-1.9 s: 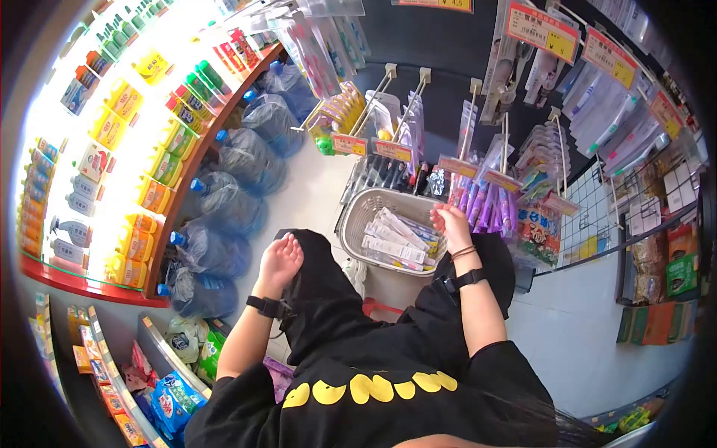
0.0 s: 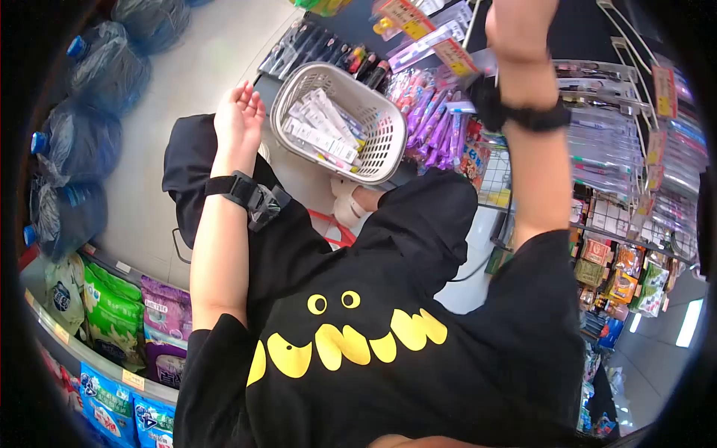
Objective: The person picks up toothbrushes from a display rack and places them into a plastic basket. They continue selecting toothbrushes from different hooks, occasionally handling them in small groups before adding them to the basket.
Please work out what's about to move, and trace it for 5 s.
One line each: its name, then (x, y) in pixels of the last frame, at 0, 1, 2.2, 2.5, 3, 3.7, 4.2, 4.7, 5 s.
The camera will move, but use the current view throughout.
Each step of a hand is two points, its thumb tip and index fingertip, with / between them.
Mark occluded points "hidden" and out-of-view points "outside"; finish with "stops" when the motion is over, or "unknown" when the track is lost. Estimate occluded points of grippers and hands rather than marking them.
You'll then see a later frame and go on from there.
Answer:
white toothbrush pack with yellow and blue label: hidden hidden (309, 129) (307, 126) (312, 125) (332, 130) stops
left hand: (239, 87)/(246, 83) (267, 78)/(275, 80) (279, 64)/(315, 59) (284, 68)/(316, 55) (277, 68)/(301, 58) (289, 90)/(293, 89) (300, 101)/(303, 102) (337, 108)/(338, 110) (351, 107)/(352, 109)
right hand: outside (331, 158)/(333, 156) (356, 192)/(346, 177) (343, 203)/(332, 194) (357, 185)/(343, 174) (385, 140)/(371, 132) (421, 120)/(415, 113) (442, 126)/(437, 119) (450, 132)/(443, 125)

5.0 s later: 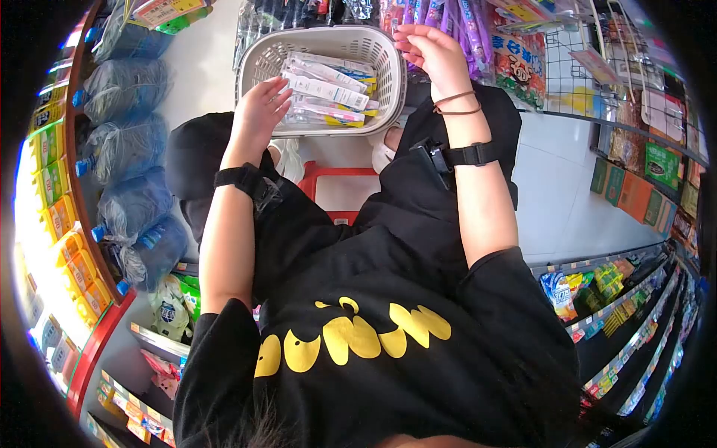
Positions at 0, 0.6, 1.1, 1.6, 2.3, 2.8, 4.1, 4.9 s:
pink toothbrush in clear pack: hidden hidden hidden hidden hidden hidden (260, 142) (282, 96)
left hand: (267, 82)/(278, 79) (263, 86)/(273, 83) (179, 96)/(182, 88) unknown
right hand: (411, 35)/(396, 30) (388, 29)/(374, 26) (371, 20)/(361, 17) (355, 41)/(345, 39) unknown

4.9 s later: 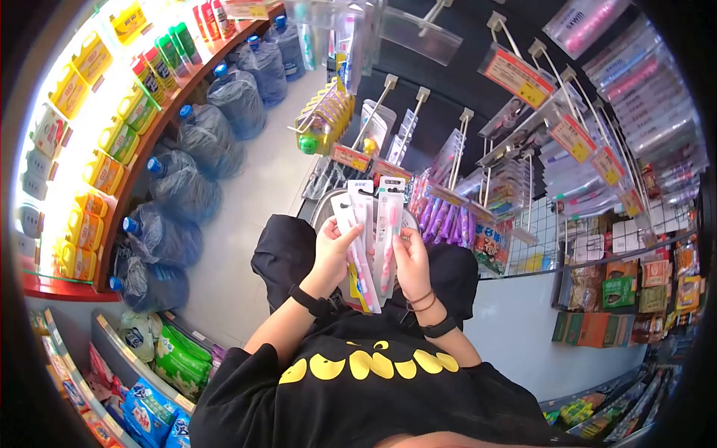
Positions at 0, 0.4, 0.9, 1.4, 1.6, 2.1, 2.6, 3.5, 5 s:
pink toothbrush in clear pack: (388, 235) (397, 233) (395, 226) (369, 230) (360, 230) (279, 109) (256, 74) hidden hidden
left hand: (360, 225)/(353, 216) (342, 224)/(339, 216) (355, 221)/(354, 217) (351, 225)/(362, 220) (348, 226)/(357, 222) (263, 97)/(276, 98) (245, 52)/(258, 52) (303, 47)/(293, 41) (363, 32)/(363, 22)
right hand: (397, 238)/(395, 235) (402, 239)/(398, 227) (401, 241)/(401, 223) (374, 248)/(374, 227) (365, 251)/(365, 229) (390, 255)/(382, 247) (408, 260)/(401, 252) (406, 259)/(399, 251) (405, 276)/(398, 268)

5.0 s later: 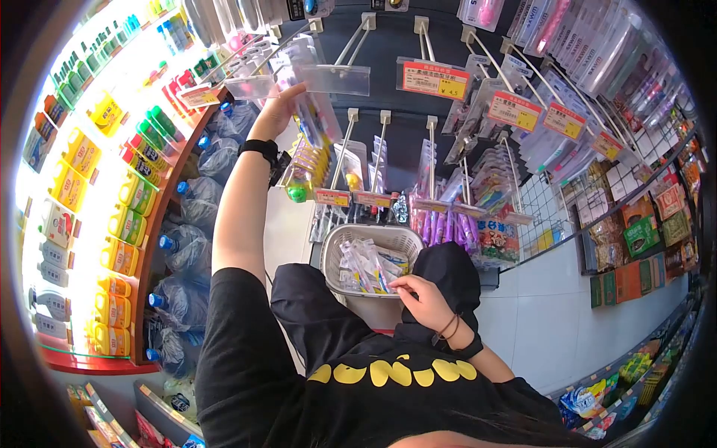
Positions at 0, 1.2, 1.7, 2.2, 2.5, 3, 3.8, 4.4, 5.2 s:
large bunch of toothbrush packs: (307, 99) (272, 145) (325, 236) (368, 267) stops
green toothbrush in clear pack: hidden (310, 102) (310, 102) (310, 102) (310, 102) (308, 75) (263, 101) (245, 110) (213, 150)
bunch of toothbrush packs with blue and yellow labels: hidden hidden hidden hidden hidden hidden (310, 75) (299, 96) (263, 157)
left hand: (301, 85)/(301, 75) (266, 134)/(270, 117) (311, 215)/(315, 205) (352, 261)/(347, 246) (316, 183)/(319, 178) (314, 72)/(291, 69) (280, 114)/(280, 114) (273, 119)/(269, 120) (209, 124)/(219, 122)
right hand: (402, 290)/(394, 285) (397, 303)/(391, 298) (402, 300)/(397, 295) (558, 435)/(558, 441) (479, 339)/(452, 347) (354, 157)/(344, 157) (299, 66)/(315, 55) (280, 76)/(299, 56) (262, 176)/(263, 152)

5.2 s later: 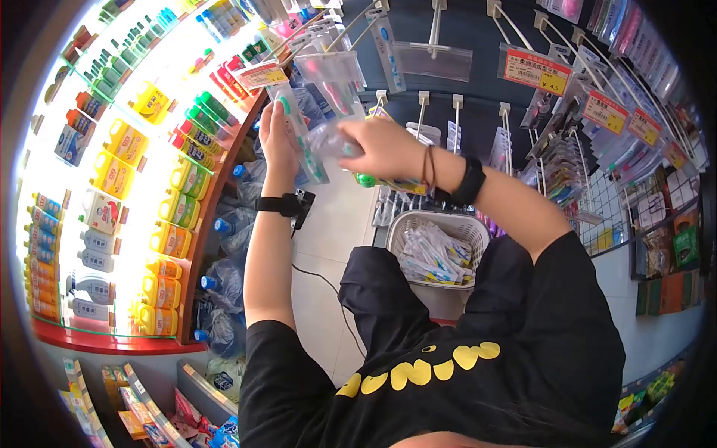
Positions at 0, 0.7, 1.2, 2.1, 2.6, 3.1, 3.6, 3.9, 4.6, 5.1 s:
green toothbrush in clear pack: (299, 134) (314, 118) hidden hidden hidden hidden hidden hidden hidden hidden
bunch of toothbrush packs with blue and yellow labels: (342, 142) (427, 252) (436, 254) stops
blue toothbrush in clear pack: (388, 53) (388, 53) (388, 53) (412, 68) (398, 108) (369, 122) (320, 122) (313, 125) (313, 119) (322, 124)
left hand: (276, 105)/(287, 104) (278, 90)/(288, 86) (369, 107)/(365, 100) (391, 55)/(384, 57) (363, 76)/(371, 80) (341, 93)/(350, 94) (303, 96)/(304, 100) (286, 93)/(289, 96) (286, 86)/(304, 83) (291, 85)/(298, 90)
right hand: (344, 163)/(342, 137) (430, 246)/(426, 231) (452, 266)/(447, 253) (494, 301)/(490, 286) (480, 314)/(476, 299) (486, 316)/(482, 302) (483, 317)/(480, 303) (482, 319)/(480, 304) (479, 321)/(477, 308) (477, 320)/(476, 309)

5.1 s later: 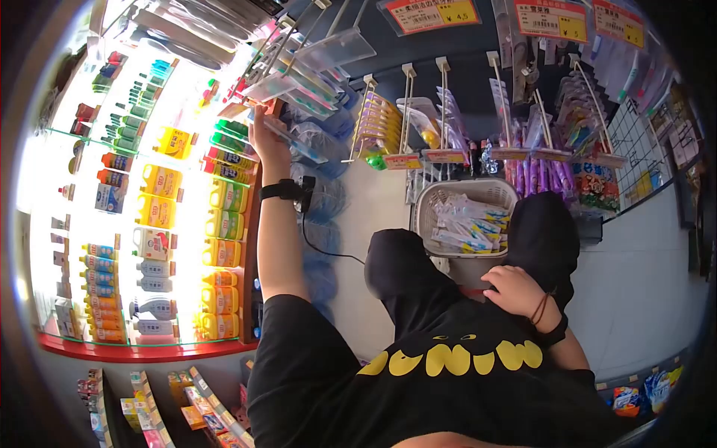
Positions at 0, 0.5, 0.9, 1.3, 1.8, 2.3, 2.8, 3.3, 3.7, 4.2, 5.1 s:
blue toothbrush in clear pack: (287, 134) (290, 129) (278, 135) (270, 132) (284, 120) (284, 120) (284, 120) (284, 120) hidden hidden hidden
left hand: (258, 108)/(268, 109) (264, 102)/(269, 103) (260, 102)/(266, 104) (262, 100)/(266, 109) (288, 100)/(275, 102) (327, 160)/(316, 147) (386, 290)/(389, 283) (343, 238)/(344, 232) (259, 107)/(258, 102) (260, 76)/(258, 73) (265, 83)/(263, 80)
right hand: (488, 293)/(487, 281) (491, 288)/(491, 275) (486, 289)/(485, 276) (479, 291)/(478, 278) (486, 291)/(485, 275) outside (464, 386)/(444, 387) (522, 264)/(515, 261) (534, 228)/(526, 231) (526, 216)/(521, 221) (518, 212)/(514, 213)

